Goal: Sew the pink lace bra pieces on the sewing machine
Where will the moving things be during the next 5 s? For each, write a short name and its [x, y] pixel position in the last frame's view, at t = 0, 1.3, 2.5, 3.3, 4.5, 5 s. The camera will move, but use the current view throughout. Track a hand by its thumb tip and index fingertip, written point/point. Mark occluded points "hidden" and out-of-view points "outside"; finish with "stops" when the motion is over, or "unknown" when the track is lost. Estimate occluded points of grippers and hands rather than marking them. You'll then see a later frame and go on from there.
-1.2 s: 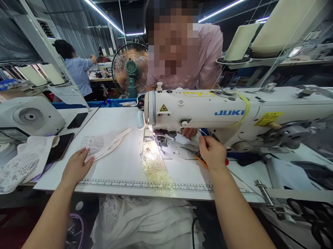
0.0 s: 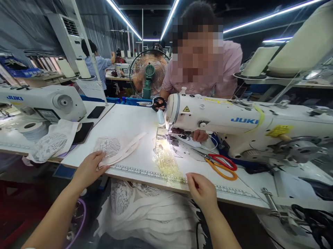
pale pink lace bra piece: [114, 149] [114, 164] [122, 155] [125, 157] [117, 145] [119, 149]
left hand: [108, 165]/[106, 154] [109, 149]/[104, 150] [110, 143]/[105, 135] [107, 146]/[105, 147] [138, 162]/[131, 163] unknown
right hand: [189, 174]/[187, 180] [126, 152]/[127, 149] [144, 155]/[145, 152] [169, 162]/[168, 160] [167, 173]/[165, 177] [164, 169]/[165, 172]

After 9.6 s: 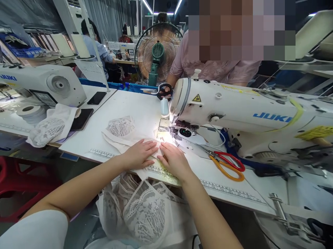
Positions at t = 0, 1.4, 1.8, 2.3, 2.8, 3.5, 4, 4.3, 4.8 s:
pale pink lace bra piece: [127, 136] [124, 132] [131, 127] [122, 123] stops
right hand: [159, 156]/[157, 148] [158, 155]/[156, 148] [158, 156]/[156, 148] [159, 155]/[158, 149] [169, 146]/[167, 139] [164, 155]/[159, 151] [164, 156]/[160, 153] stops

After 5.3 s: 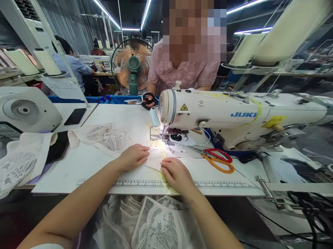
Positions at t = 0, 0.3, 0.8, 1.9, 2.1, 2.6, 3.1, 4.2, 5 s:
pale pink lace bra piece: [112, 140] [113, 140] [113, 141] [121, 135] [122, 139] [113, 139] [113, 143] [113, 138] [111, 139]
left hand: [147, 159]/[149, 159] [147, 158]/[149, 157] [147, 159]/[150, 155] [150, 153]/[153, 148] [150, 154]/[153, 150] [147, 158]/[150, 154] [148, 162]/[148, 158] [146, 154]/[151, 150] [144, 156]/[149, 150]
right hand: [164, 168]/[160, 167] [164, 168]/[159, 167] [193, 147]/[190, 143] [180, 133]/[184, 129] [187, 129]/[188, 130] [183, 134]/[182, 138] [155, 164]/[149, 146] [191, 135]/[194, 133] [168, 154]/[165, 149]

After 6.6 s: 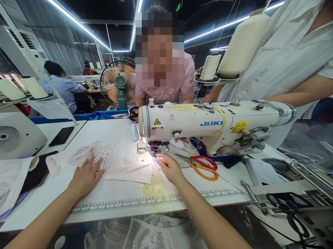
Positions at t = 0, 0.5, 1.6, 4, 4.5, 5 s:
pale pink lace bra piece: [99, 159] [98, 164] [102, 168] hidden [91, 165] [111, 158]
pale pink lace bra with straps: [11, 181] [11, 181] [11, 181] outside [10, 175] [58, 164]
left hand: [102, 170]/[100, 159] [135, 173]/[138, 172] [139, 174]/[139, 174] outside unknown
right hand: [157, 161]/[152, 158] [151, 176]/[151, 180] [159, 203]/[154, 188] unknown

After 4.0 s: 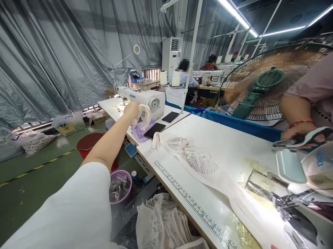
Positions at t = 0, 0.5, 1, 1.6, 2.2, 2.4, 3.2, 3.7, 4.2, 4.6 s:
pale pink lace bra piece: hidden [200, 150] [220, 158] [220, 162] [203, 153] [204, 152] [209, 154] [204, 152] [203, 153] [207, 153]
pale pink lace bra with straps: [143, 116] [157, 122] [189, 134] stops

